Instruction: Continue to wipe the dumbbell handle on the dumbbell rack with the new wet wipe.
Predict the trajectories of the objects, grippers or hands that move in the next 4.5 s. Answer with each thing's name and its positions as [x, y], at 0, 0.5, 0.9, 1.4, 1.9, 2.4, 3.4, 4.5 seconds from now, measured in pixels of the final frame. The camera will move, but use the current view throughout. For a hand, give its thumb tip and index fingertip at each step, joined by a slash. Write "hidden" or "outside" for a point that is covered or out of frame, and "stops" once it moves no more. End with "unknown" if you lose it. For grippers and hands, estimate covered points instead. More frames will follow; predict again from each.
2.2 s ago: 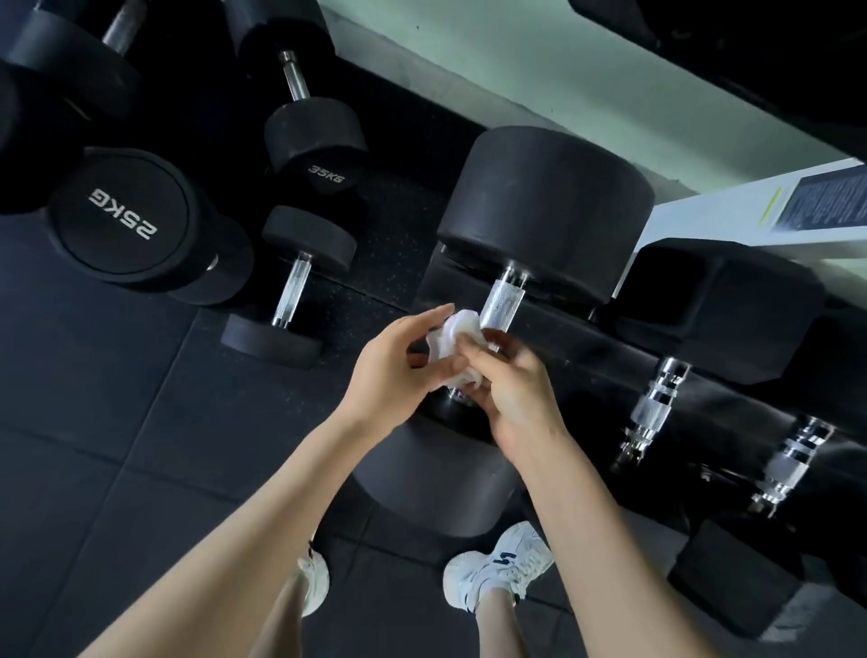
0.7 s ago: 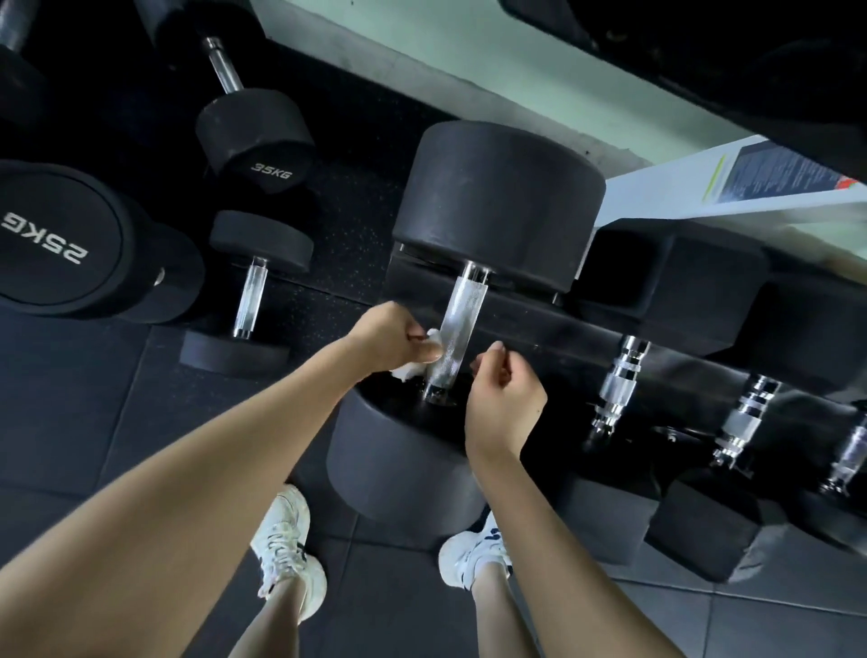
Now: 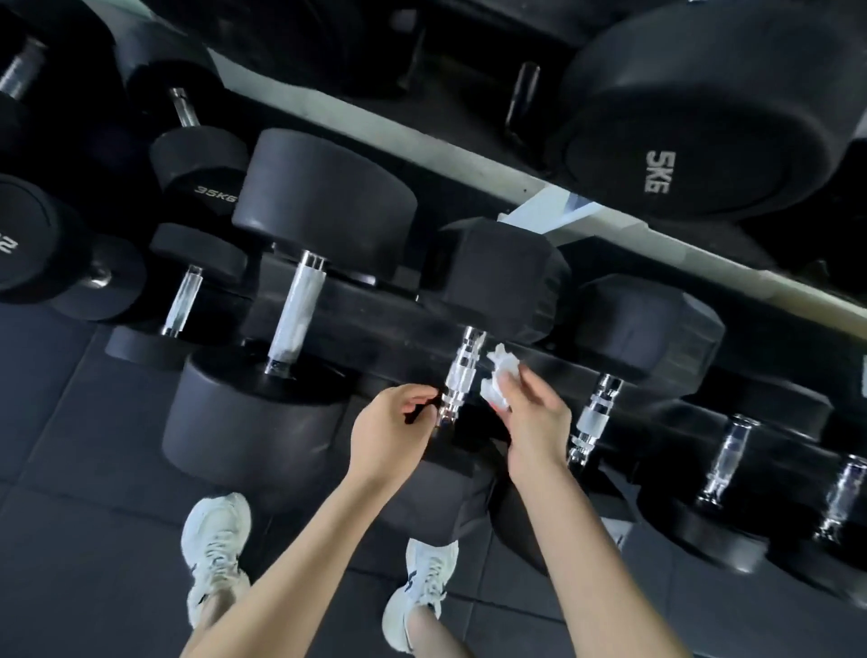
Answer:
white wet wipe: [500, 376] [462, 396] [459, 390] [463, 387] [456, 366] [459, 378] [481, 411] [458, 341]
left hand: [430, 405]/[438, 388] [419, 415]/[425, 424] [416, 418]/[422, 421] [414, 417]/[420, 417] [415, 419]/[421, 422] [415, 420]/[420, 425] [410, 417]/[417, 414] [469, 340]/[471, 338]
right hand: [496, 374]/[508, 365] [456, 398]/[469, 424] [451, 380]/[461, 402] [450, 377]/[457, 376] [466, 358]/[443, 359] [453, 377]/[454, 372] [461, 404]/[473, 405] [498, 395]/[487, 407]

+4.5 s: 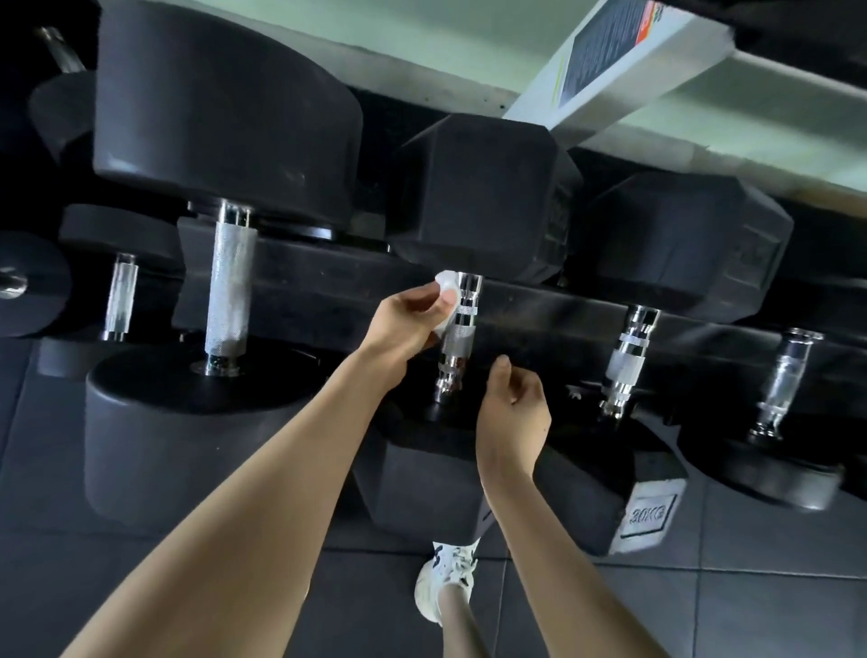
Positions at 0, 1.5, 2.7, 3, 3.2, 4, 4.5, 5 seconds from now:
white wet wipe: [446, 294] [442, 338] [678, 492] [769, 628] [788, 634] [623, 394] [630, 357] [625, 364]
left hand: [460, 291]/[462, 288] [447, 335]/[439, 374] [639, 464]/[629, 454] [721, 614]/[746, 612] [733, 623]/[772, 619] [589, 397]/[575, 381] [574, 410]/[580, 384] [572, 413]/[583, 389]
right hand: [506, 354]/[494, 371] [507, 360]/[490, 391] [701, 507]/[704, 460] [769, 613]/[790, 580] [796, 621]/[800, 585] [644, 381]/[616, 388] [622, 358]/[622, 358] [611, 367]/[616, 358]

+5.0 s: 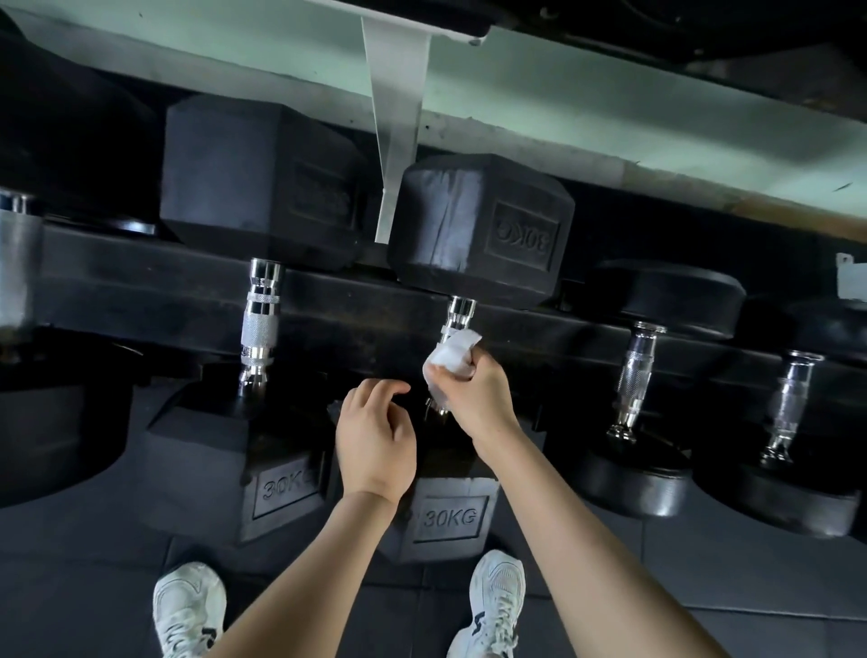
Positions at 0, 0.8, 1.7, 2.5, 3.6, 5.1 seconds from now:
white wet wipe: [451, 358] [449, 321] [442, 365] [447, 349] [445, 383] [456, 356]
left hand: [384, 407]/[403, 384] [387, 408]/[406, 388] [389, 409]/[410, 390] [387, 407]/[413, 395] [468, 410]/[465, 362] [471, 333]/[457, 347]
right hand: [429, 360]/[450, 353] [449, 302]/[456, 312] [438, 336]/[441, 339] [433, 309]/[438, 318] [461, 355]/[437, 359] [516, 403]/[489, 402]

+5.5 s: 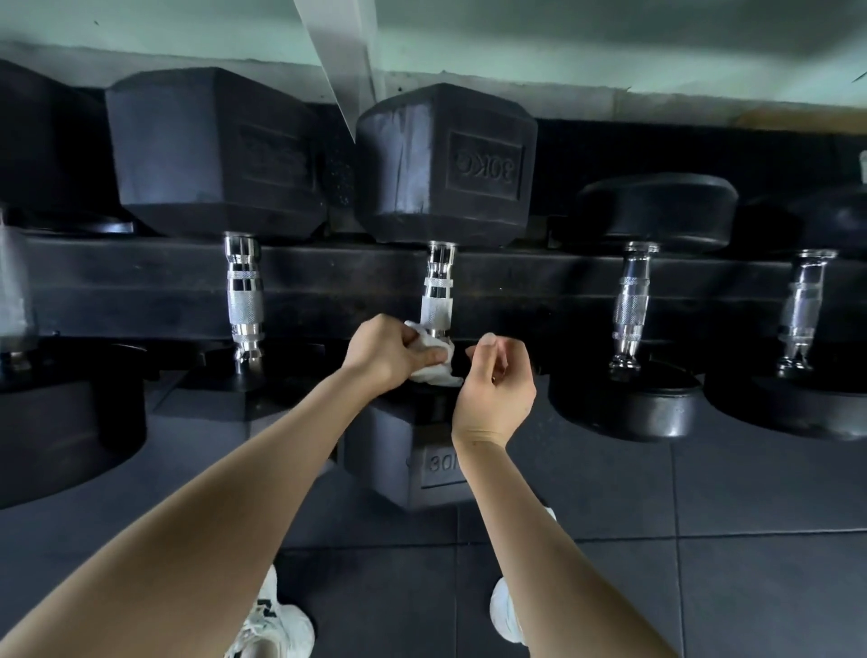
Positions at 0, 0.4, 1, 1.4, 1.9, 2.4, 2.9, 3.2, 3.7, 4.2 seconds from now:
white wet wipe: [432, 357] [435, 360] [748, 403] [773, 343] [664, 310] [622, 325] [643, 314] [625, 307] [623, 299] [622, 314]
left hand: [447, 351]/[411, 367] [454, 352]/[429, 354] [712, 373]/[693, 386] [625, 355]/[644, 356] [581, 352]/[575, 361] [590, 360]/[576, 354] [594, 362]/[572, 351] [606, 368]/[575, 353] [605, 367]/[577, 351] [591, 368]/[567, 350]
right hand: [494, 335]/[478, 353] [493, 348]/[494, 340] [773, 402]/[726, 391] [782, 346]/[773, 333] [656, 320]/[669, 337] [629, 313]/[628, 309] [654, 291]/[648, 317] [631, 294]/[651, 278] [618, 284]/[620, 295] [621, 312]/[618, 292]

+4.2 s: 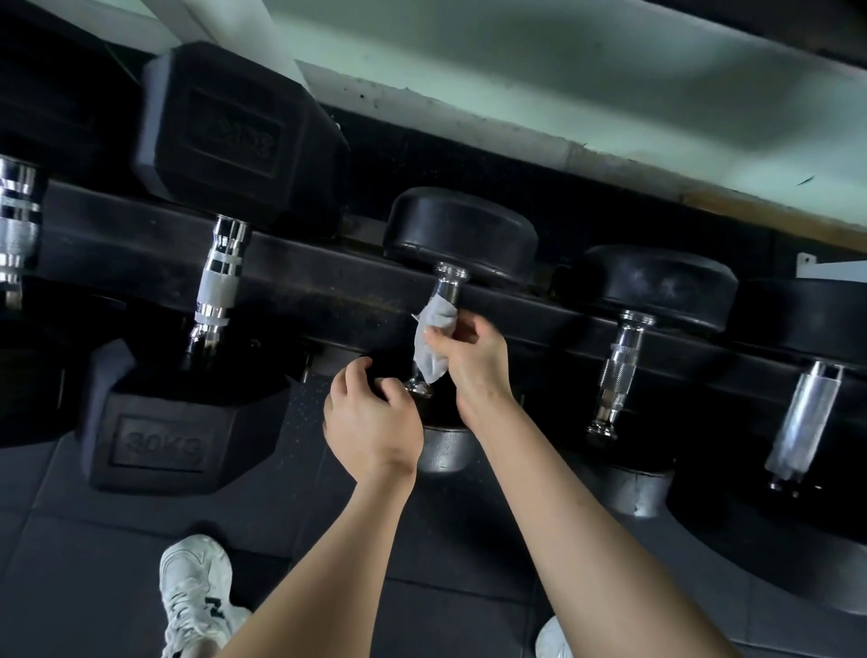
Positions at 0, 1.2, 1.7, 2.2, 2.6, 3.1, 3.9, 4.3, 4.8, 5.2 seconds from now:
white wet wipe: [433, 336] [420, 364] [466, 386] [418, 348] [427, 349] [448, 308] [424, 344] [417, 366] [441, 316] [426, 339]
left hand: [376, 383]/[368, 361] [382, 383]/[375, 362] [378, 377]/[374, 359] [409, 335]/[405, 315] [435, 323]/[416, 316] [451, 292]/[456, 305] [448, 333]/[443, 329] [437, 364]/[422, 373] [463, 303]/[461, 308] [452, 346]/[429, 344]
right hand: [426, 333]/[440, 314] [398, 374]/[407, 351] [462, 391]/[462, 354] [427, 352]/[416, 312] [442, 347]/[439, 353] [485, 341]/[483, 328] [485, 386]/[468, 376] stops

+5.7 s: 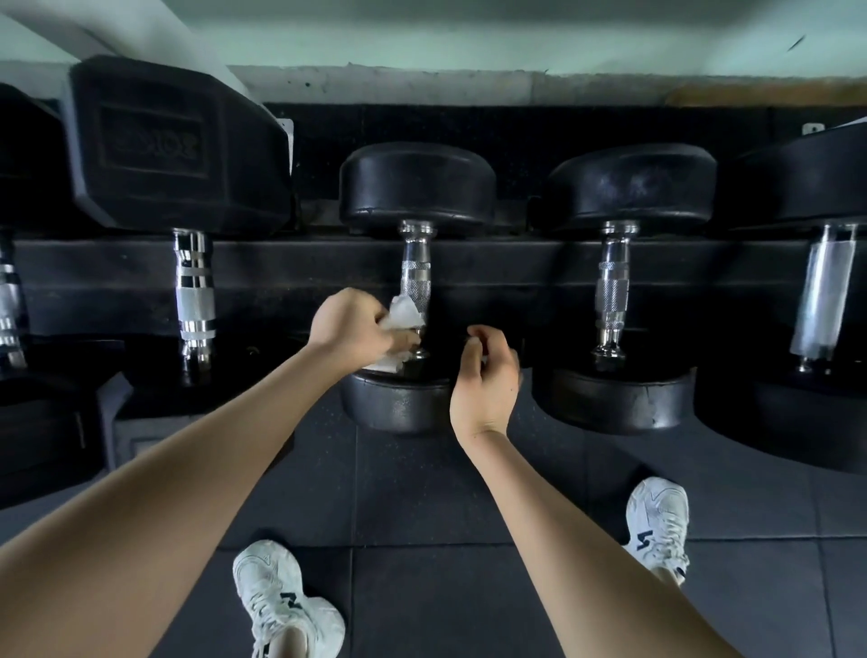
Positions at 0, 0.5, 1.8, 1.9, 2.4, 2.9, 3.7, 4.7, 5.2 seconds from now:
white wet wipe: [398, 332] [532, 318] [612, 282] [611, 283] [613, 280] [611, 301] [593, 293] [608, 264] [611, 331]
left hand: [420, 335]/[376, 344] [529, 283]/[544, 312] [567, 329]/[566, 336] [564, 334]/[566, 339] [559, 351]/[554, 334] [560, 352]/[555, 335] [560, 353]/[558, 337] [570, 356]/[573, 344] [561, 352]/[570, 343]
right hand: [477, 340]/[461, 327] [551, 350]/[588, 293] [619, 276]/[621, 303] [612, 286]/[619, 312] [617, 273]/[612, 289] [597, 296]/[633, 316] [611, 267]/[605, 273] [579, 249]/[595, 263] [592, 345]/[614, 347]

